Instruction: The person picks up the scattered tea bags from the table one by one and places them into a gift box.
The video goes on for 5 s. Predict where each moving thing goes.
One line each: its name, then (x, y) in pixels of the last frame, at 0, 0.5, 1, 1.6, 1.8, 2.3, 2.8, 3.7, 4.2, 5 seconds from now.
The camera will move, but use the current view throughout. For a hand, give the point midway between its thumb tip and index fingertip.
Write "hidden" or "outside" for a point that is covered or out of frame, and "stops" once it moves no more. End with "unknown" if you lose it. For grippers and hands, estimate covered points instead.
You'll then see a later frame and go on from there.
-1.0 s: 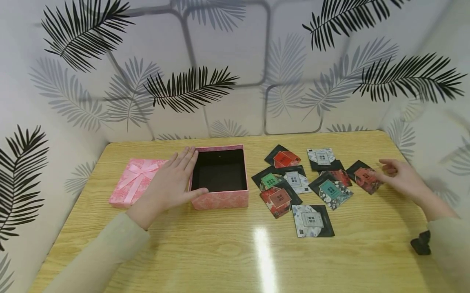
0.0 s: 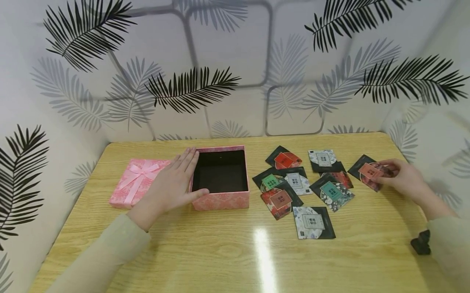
dark red and black tea bag: (368, 173) (372, 162) (366, 148) (326, 136) (312, 135) (274, 132) (240, 145) (216, 177) (215, 182) (218, 183)
right hand: (367, 168) (374, 157) (365, 140) (329, 127) (315, 125) (278, 123) (247, 134) (222, 167) (221, 176) (222, 166)

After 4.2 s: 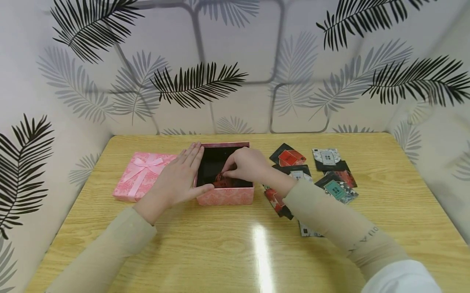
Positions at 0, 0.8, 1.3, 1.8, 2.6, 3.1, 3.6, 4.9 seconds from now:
right hand: (226, 173) (227, 163) (245, 151) (271, 145) (312, 140) (325, 143) (329, 148) (326, 153)

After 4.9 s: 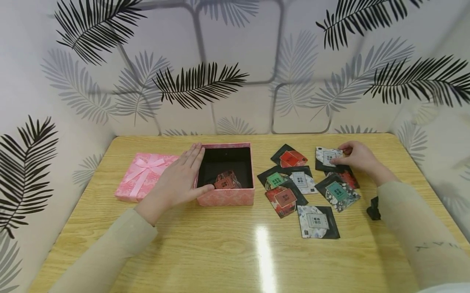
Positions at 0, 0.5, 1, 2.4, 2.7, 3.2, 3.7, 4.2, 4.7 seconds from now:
white and black tea bag: (331, 160) (329, 155) (325, 147) (260, 133) (243, 140) (226, 163) (222, 178) stops
right hand: (328, 155) (329, 145) (323, 132) (263, 114) (245, 122) (229, 145) (225, 161) (225, 161) (238, 150)

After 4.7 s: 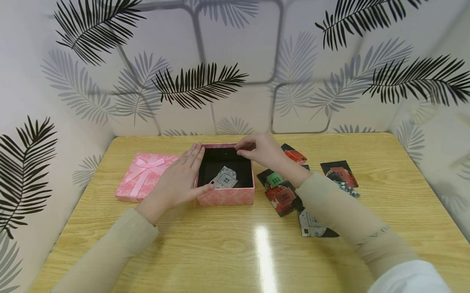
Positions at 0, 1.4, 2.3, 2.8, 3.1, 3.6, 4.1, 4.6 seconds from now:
bright red and black tea bag: (293, 155) (293, 155) (288, 156) (290, 155) (291, 152) (292, 140) (275, 137) (249, 143)
right hand: (238, 150) (286, 142) (285, 150) (288, 148) (291, 141) (289, 127) (272, 122) (247, 127)

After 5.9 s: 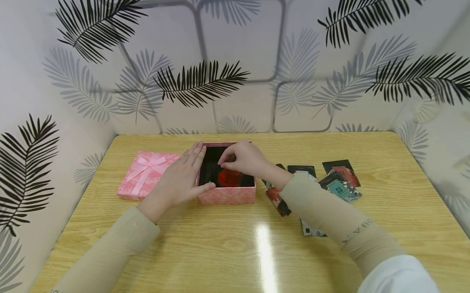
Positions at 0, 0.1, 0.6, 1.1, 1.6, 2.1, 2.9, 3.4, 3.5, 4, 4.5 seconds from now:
orange-red and black tea bag: (275, 196) (275, 196) (275, 196) (275, 196) (275, 196) (275, 196) (275, 196) (290, 193) (289, 193) (286, 191) (284, 177)
right hand: (223, 163) (223, 163) (225, 159) (237, 152) (254, 147) (272, 159) (282, 178) (283, 182) (283, 182) (284, 179) (287, 164)

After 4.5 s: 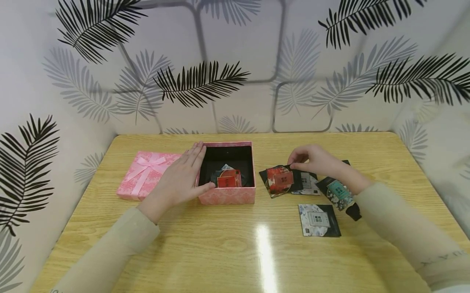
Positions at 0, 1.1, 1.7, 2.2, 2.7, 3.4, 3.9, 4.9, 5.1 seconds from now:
orange-red and black tea bag: (284, 179) (254, 144) (226, 163) (224, 176) (224, 181) stops
green and black tea bag: (267, 181) (267, 181) (267, 181) (267, 181) (267, 181) (267, 181) (267, 181) (267, 181) (278, 182)
right hand: (287, 165) (257, 129) (229, 148) (226, 161) (228, 159) (248, 147) (265, 153) (277, 166) (276, 168)

